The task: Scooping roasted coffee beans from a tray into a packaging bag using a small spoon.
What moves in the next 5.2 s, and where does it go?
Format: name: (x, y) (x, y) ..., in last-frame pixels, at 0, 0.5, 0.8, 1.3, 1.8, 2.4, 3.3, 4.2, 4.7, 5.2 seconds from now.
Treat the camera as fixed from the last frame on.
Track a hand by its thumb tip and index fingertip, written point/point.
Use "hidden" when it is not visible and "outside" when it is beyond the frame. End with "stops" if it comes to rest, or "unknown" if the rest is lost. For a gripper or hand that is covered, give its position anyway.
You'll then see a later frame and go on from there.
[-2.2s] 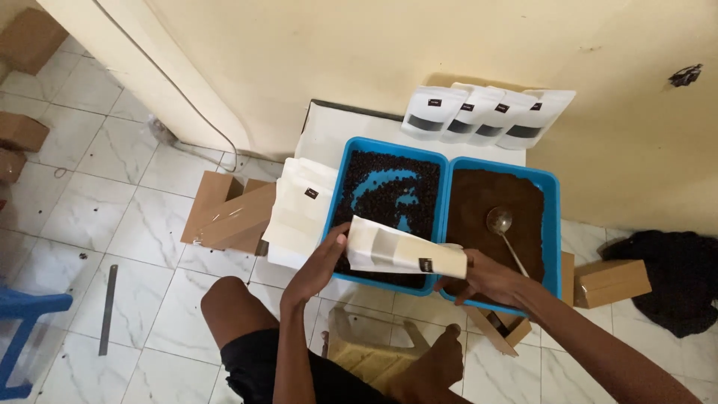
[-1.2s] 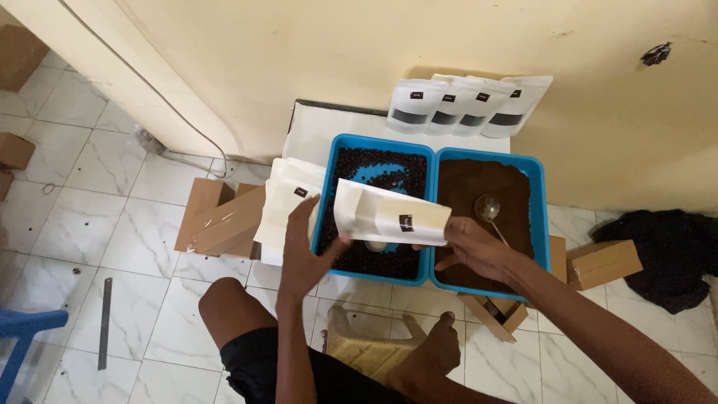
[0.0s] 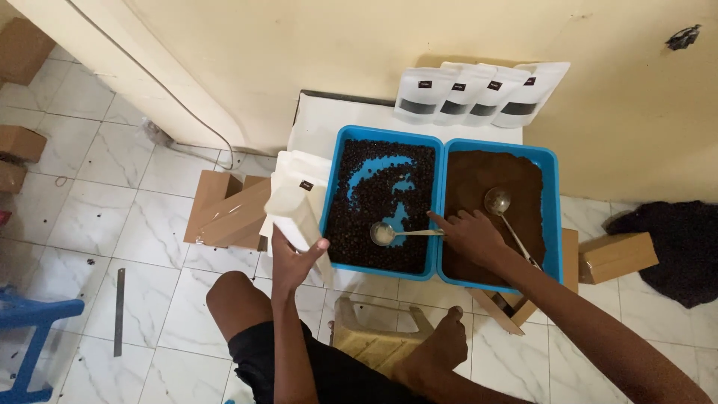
white paper pouch with dark label: (298, 226) (301, 226) (317, 220) (333, 225) (336, 225) (346, 223) (329, 210) (342, 219) (347, 221) (331, 221)
small metal spoon: (411, 233) (410, 219) (410, 196) (407, 198) (378, 215) (379, 214) (394, 201) (377, 222) (382, 220) (404, 216)
left hand: (326, 239)/(295, 205) (329, 233)/(295, 198) (348, 242)/(293, 185) (355, 243)/(322, 198) (356, 238)/(326, 194) (376, 249)/(324, 194) (350, 242)/(307, 202) (352, 238)/(318, 196) (368, 242)/(328, 203) (348, 240)/(310, 206)
right hand: (445, 234)/(432, 214) (426, 211)/(426, 216) (423, 181)/(422, 185) (412, 172)/(403, 182) (365, 209)/(367, 218) (370, 208)/(370, 219) (412, 157)/(395, 175) (368, 219)/(353, 194) (371, 222)/(357, 190) (387, 171)/(382, 166)

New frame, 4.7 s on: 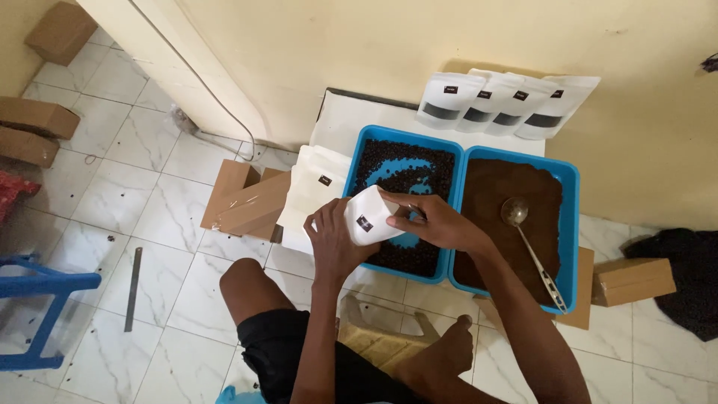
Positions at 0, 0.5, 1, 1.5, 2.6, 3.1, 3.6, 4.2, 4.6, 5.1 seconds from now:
white paper pouch with dark label: (367, 218) (353, 216) (326, 228) (323, 225) (308, 191) (333, 230) (331, 225) (330, 228) (335, 231) (341, 223)
small metal spoon: (413, 213) (440, 202) (441, 187) (445, 222) (445, 198) (449, 184) (416, 226) (424, 229) (428, 236) (431, 241)
left hand: (385, 241)/(349, 199) (368, 236)/(333, 199) (349, 249)/(308, 212) (345, 256)/(300, 210) (333, 223)/(288, 171) (350, 256)/(317, 208) (350, 249)/(317, 202) (343, 258)/(315, 210) (344, 259)/(321, 211) (349, 248)/(329, 201)
right hand: (392, 220)/(380, 188) (413, 172)/(407, 166) (453, 145)/(443, 171) (442, 205)/(453, 217) (467, 212)/(459, 204) (461, 198)/(456, 191) (433, 231)/(421, 225) (433, 242)/(431, 235) (440, 242)/(434, 239) (451, 240)/(438, 243)

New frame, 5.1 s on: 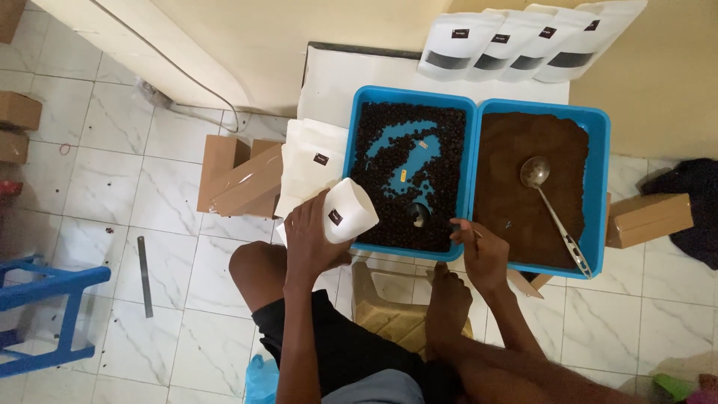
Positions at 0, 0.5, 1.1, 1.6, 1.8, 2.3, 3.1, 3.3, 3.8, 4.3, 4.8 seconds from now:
white paper pouch with dark label: (343, 214) (349, 218) (354, 216) (356, 216) (353, 217) (350, 221) (355, 219) (355, 219) (357, 218) (352, 220) (349, 220)
small metal spoon: (444, 223) (454, 217) (467, 208) (431, 209) (444, 205) (444, 205) (454, 207) (456, 205) (457, 201) (442, 211) (436, 216)
left hand: (355, 240)/(326, 191) (363, 245)/(331, 196) (367, 239)/(339, 195) (368, 240)/(340, 194) (362, 240)/(336, 194) (354, 249)/(333, 197) (361, 248)/(339, 197) (360, 250)/(339, 197) (367, 244)/(341, 197) (359, 246)/(336, 198) (354, 249)/(332, 198)
right hand: (468, 222)/(453, 223) (497, 217)/(471, 220) (519, 211)/(491, 210) (471, 229)/(453, 218) (468, 224)/(457, 210) (458, 222)/(451, 207) (492, 215)/(472, 210) (497, 213)/(475, 208) (493, 220)/(472, 214) (457, 227)/(449, 214) (451, 228)/(443, 216)

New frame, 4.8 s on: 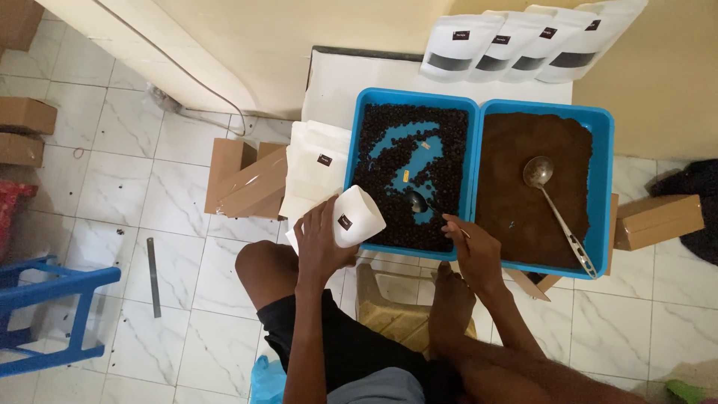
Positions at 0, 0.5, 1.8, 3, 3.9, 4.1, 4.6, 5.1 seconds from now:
right hand: (453, 225)/(445, 215) (482, 218)/(463, 213) (464, 224)/(454, 212) (481, 217)/(463, 218) (451, 228)/(441, 220) (461, 228)/(453, 213) (459, 227)/(455, 218) (459, 222)/(448, 218)

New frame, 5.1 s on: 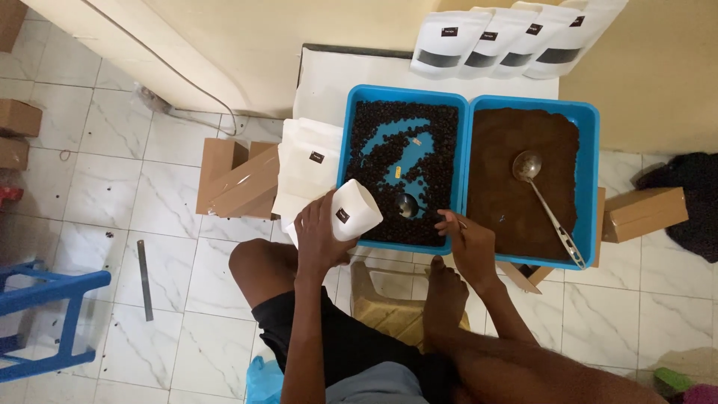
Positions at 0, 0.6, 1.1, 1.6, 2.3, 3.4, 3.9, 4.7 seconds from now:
small metal spoon: (432, 215) (439, 211) (452, 207) (423, 207) (429, 201) (450, 199) (427, 201) (425, 209)
right hand: (450, 216)/(439, 213) (473, 212)/(454, 211) (490, 208)/(471, 208) (452, 227)/(439, 215) (446, 218)/(439, 203) (488, 207)/(469, 204) (455, 219)/(441, 208) (443, 220)/(434, 207)

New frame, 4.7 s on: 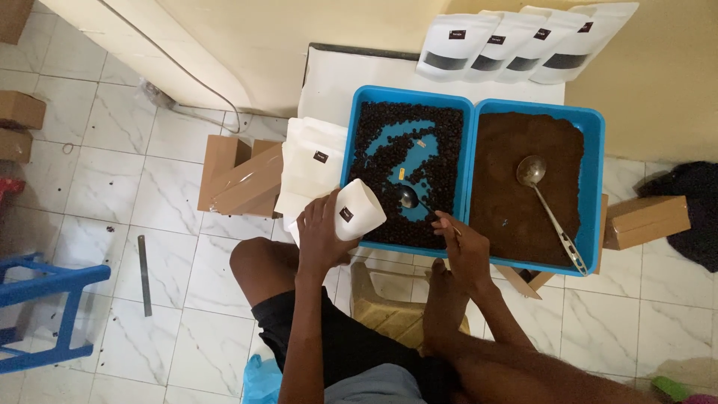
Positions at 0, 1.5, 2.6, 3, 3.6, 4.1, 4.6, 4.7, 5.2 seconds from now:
small metal spoon: (429, 211) (446, 210) (438, 211) (429, 214) (437, 212) (467, 200) (442, 209) (440, 214) (433, 224)
right hand: (447, 223)/(437, 210) (485, 215)/(465, 211) (452, 223)/(445, 211) (449, 222)/(438, 213) (469, 217)/(452, 213) (503, 211)/(483, 204) (452, 226)/(448, 212) (451, 229)/(446, 216) (450, 231)/(443, 221)

